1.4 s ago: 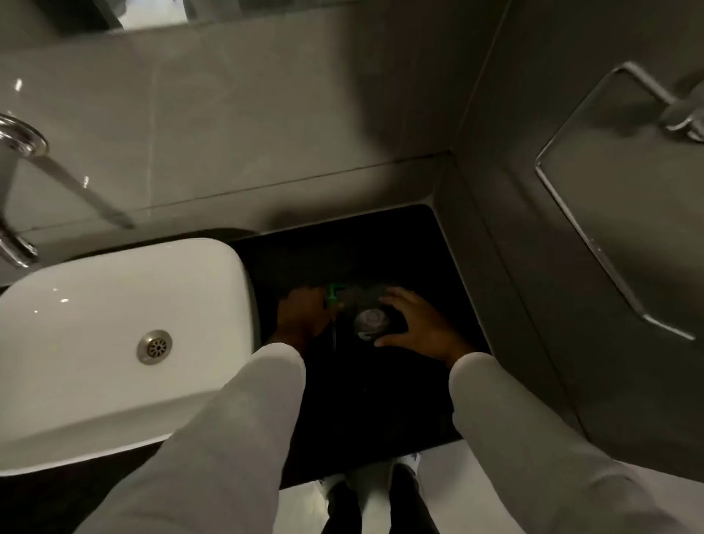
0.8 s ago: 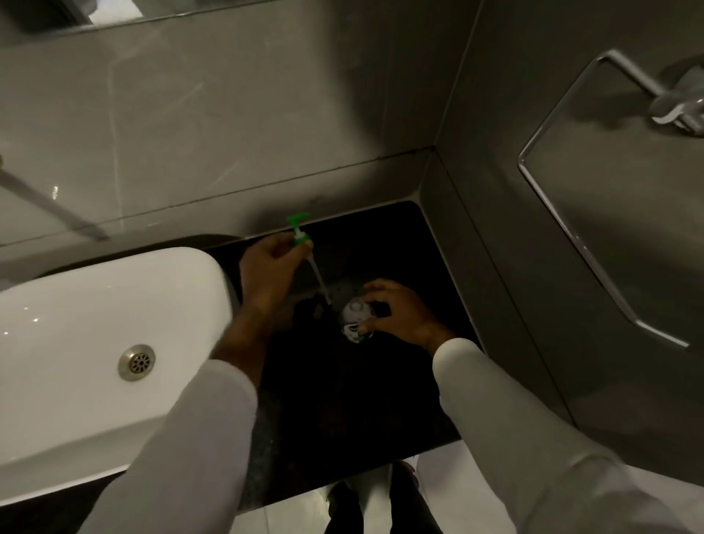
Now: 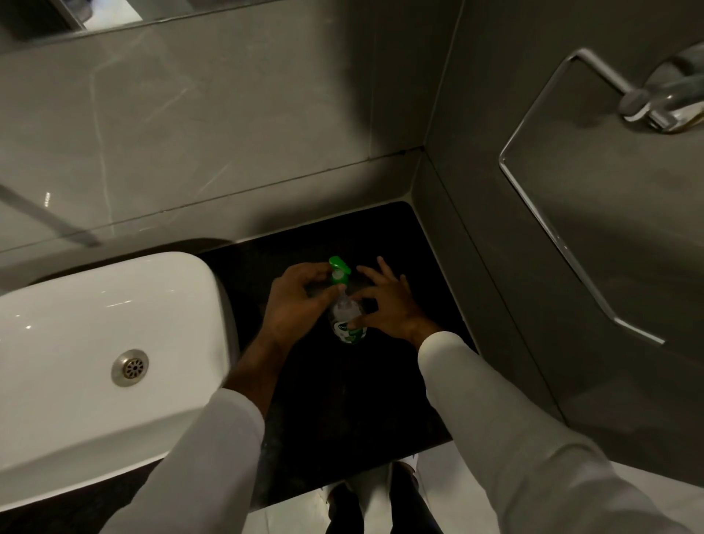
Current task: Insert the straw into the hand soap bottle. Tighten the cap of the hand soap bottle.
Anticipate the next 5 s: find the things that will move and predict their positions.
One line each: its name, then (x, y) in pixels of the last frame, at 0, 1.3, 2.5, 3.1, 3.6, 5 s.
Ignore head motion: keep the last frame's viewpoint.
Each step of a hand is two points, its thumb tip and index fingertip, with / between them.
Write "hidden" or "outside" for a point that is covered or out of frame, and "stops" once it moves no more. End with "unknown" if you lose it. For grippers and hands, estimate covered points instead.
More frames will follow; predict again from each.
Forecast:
green soap pump with straw: (340, 275) (345, 292) (339, 292) (341, 288) (340, 291) hidden
left hand: (342, 288)/(339, 270) (351, 313)/(327, 272) (357, 303)/(336, 281) (353, 301)/(343, 302) (354, 289)/(339, 294) (344, 334)/(366, 333)
right hand: (349, 324)/(351, 306) (352, 318)/(355, 305) (350, 317)/(352, 304) (348, 315)/(352, 301) (348, 319)/(349, 301) (357, 340)/(355, 319)

